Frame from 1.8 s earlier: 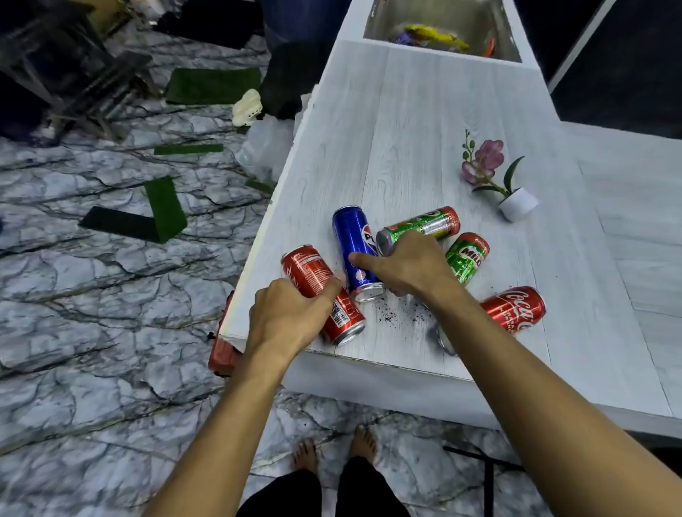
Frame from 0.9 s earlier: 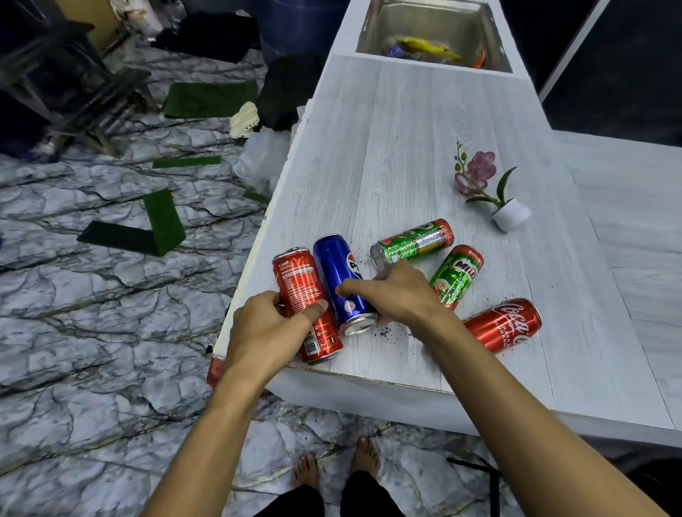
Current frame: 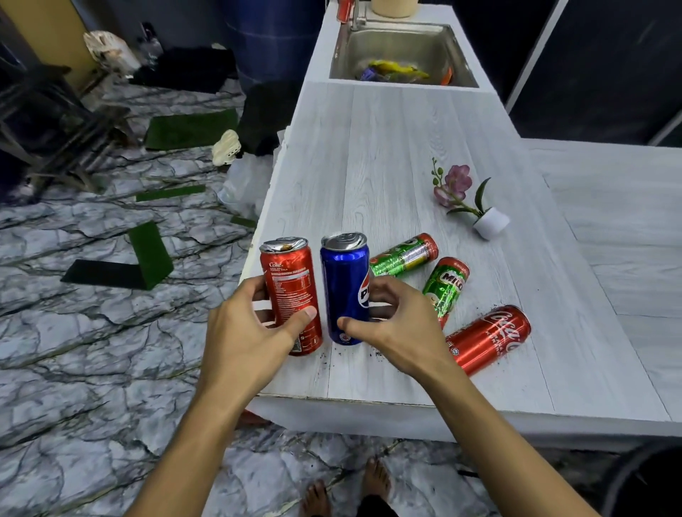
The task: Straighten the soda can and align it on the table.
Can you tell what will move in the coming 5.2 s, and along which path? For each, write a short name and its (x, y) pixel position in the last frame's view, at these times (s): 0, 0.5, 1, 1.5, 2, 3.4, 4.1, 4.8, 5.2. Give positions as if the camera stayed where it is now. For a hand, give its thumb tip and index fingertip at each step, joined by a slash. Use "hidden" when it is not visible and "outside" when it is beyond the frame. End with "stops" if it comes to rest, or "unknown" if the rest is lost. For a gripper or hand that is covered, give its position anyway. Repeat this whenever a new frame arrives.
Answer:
red Coca-Cola can: (291, 295) (362, 246) (501, 201) (593, 193) (619, 176) (639, 175) stops
blue Pepsi can: (346, 288) (424, 236) (567, 206) (650, 199) (671, 183) outside stops
left hand: (314, 305)/(280, 273) (386, 269)/(350, 218) (523, 229)/(494, 181) (615, 217)/(587, 175) (639, 197)/(612, 161) (660, 191)/(624, 160) (643, 228)/(610, 206) (595, 249)/(585, 222) (541, 262)/(528, 230)
right hand: (340, 322)/(359, 286) (413, 277)/(435, 229) (544, 243)/(583, 200) (627, 226)/(664, 197) (648, 203)/outside (660, 201)/outside (669, 226)/outside (614, 256)/(627, 232) (556, 276)/(574, 248)

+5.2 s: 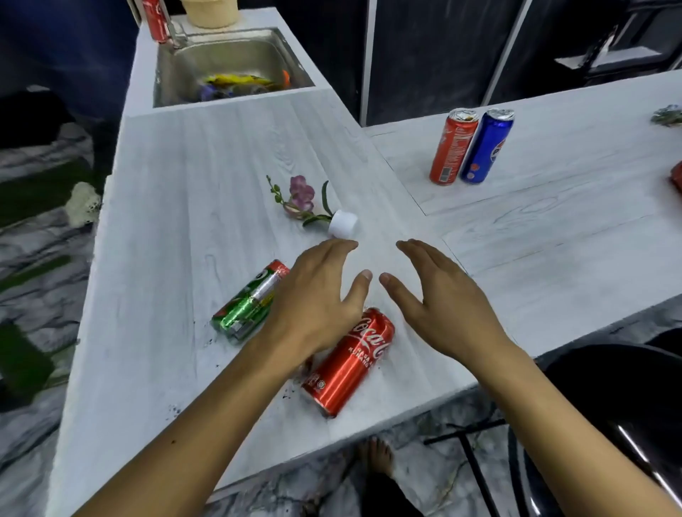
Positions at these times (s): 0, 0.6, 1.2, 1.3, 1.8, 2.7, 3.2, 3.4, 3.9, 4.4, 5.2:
green Milo can: (300, 305) (300, 305) (305, 319) (307, 318) (306, 319) (337, 293) (393, 252) (420, 229) (469, 180) (474, 170) (469, 166)
red Coca-Cola can: (348, 361) (348, 361) (349, 358) (348, 356) (353, 359) (394, 303) (444, 248) (471, 222) (508, 177) (508, 165) (508, 162)
left hand: (368, 267)/(354, 235) (324, 315)/(298, 284) (325, 325)/(291, 330) (326, 325)/(295, 330) (320, 323)/(298, 327) (351, 318)/(324, 281) (413, 272)/(385, 239) (442, 249)/(415, 216) (490, 193)/(463, 169) (493, 180)/(464, 162) (488, 178)/(460, 158)
right hand: (385, 276)/(400, 239) (352, 329)/(391, 321) (337, 341)/(370, 386) (335, 339)/(364, 380) (340, 341)/(360, 366) (371, 319)/(406, 296) (431, 259)/(459, 234) (461, 232)/(489, 207) (501, 184)/(525, 162) (502, 171)/(523, 152) (502, 170)/(521, 149)

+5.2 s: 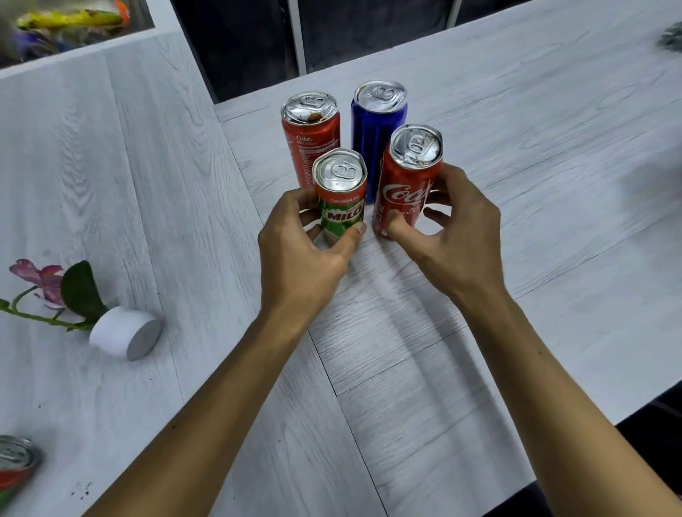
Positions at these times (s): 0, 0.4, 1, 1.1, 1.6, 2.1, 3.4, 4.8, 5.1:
green Milo can: (11, 472) (11, 472) (11, 472) (11, 472) (11, 472) (11, 472) (11, 472) outside outside
left hand: (364, 224)/(319, 186) (360, 233)/(310, 197) (338, 306)/(311, 267) (332, 323)/(308, 278) (180, 451)/(180, 379) outside outside outside outside
right hand: (386, 209)/(423, 161) (386, 218)/(427, 176) (385, 288)/(414, 257) (372, 305)/(402, 265) (224, 452)/(273, 374) outside/(89, 484) outside outside outside

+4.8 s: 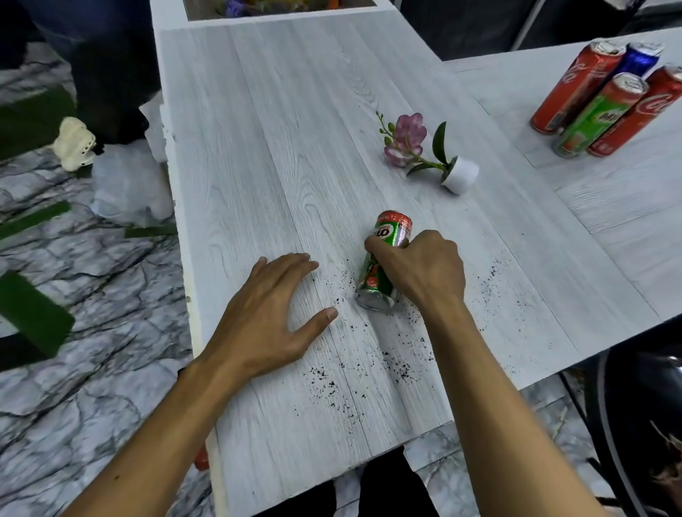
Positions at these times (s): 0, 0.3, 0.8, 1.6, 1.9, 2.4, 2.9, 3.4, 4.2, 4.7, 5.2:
green Milo can: (384, 260) (389, 246) (419, 250) (595, 223) (658, 200) outside (678, 139) (669, 140) stops
left hand: (334, 311)/(318, 260) (337, 308)/(322, 260) (355, 306)/(341, 254) (524, 252)/(501, 198) (598, 228)/(575, 182) (645, 184)/(613, 146) (635, 181)/(604, 148) (633, 184)/(600, 153) (639, 191)/(607, 153) (590, 211)/(562, 168) (476, 230)/(446, 187)
right hand: (373, 235)/(401, 256) (375, 232)/(404, 232) (405, 252)/(437, 229) (589, 234)/(621, 203) (653, 207)/outside outside (673, 143)/outside (661, 146)/outside (650, 184)/(669, 171) (597, 210)/(611, 180) (499, 214)/(513, 168)

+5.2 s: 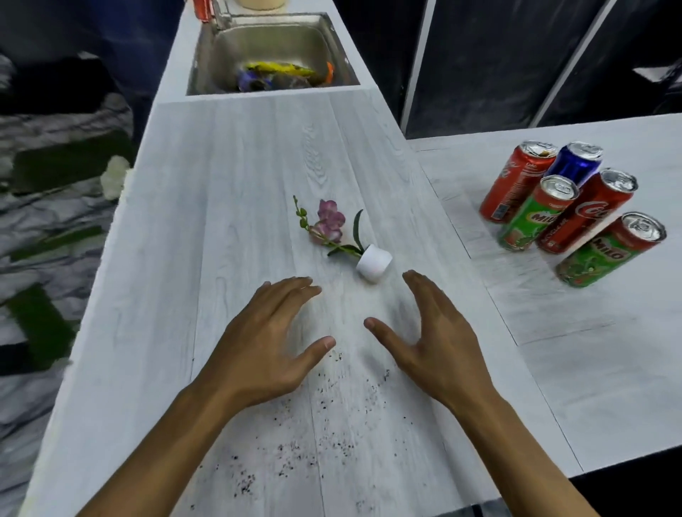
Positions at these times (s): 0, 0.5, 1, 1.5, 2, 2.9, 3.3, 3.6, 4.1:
pink orchid in a small white pot: (348, 243) (348, 243) (348, 242) (349, 243) (368, 235) (459, 197) (449, 197) stops
left hand: (332, 339)/(322, 284) (311, 316)/(301, 265) (326, 308)/(318, 262) (329, 307)/(322, 264) (335, 309)/(329, 265) (413, 292)/(403, 247) (425, 284)/(411, 239) (426, 283)/(412, 240) (435, 285)/(421, 238)
right hand: (369, 322)/(408, 268) (337, 288)/(376, 238) (347, 270)/(376, 236) (359, 271)/(377, 258) (365, 274)/(383, 254) (445, 224)/(461, 217) (436, 219)/(452, 212) (436, 222)/(452, 213) (462, 229)/(476, 216)

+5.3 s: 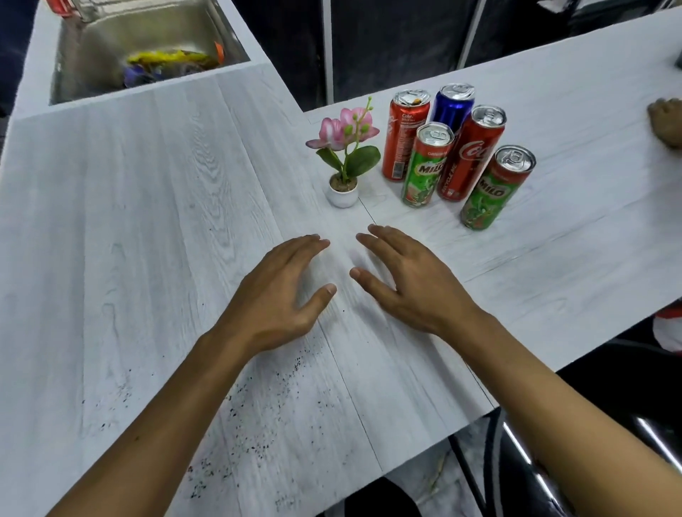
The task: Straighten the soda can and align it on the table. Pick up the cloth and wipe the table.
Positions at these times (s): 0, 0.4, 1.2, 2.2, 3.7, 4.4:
left hand: (337, 287)/(328, 237) (375, 338)/(377, 277) outside outside outside outside
right hand: (355, 271)/(362, 234) (402, 330)/(417, 289) outside outside outside outside

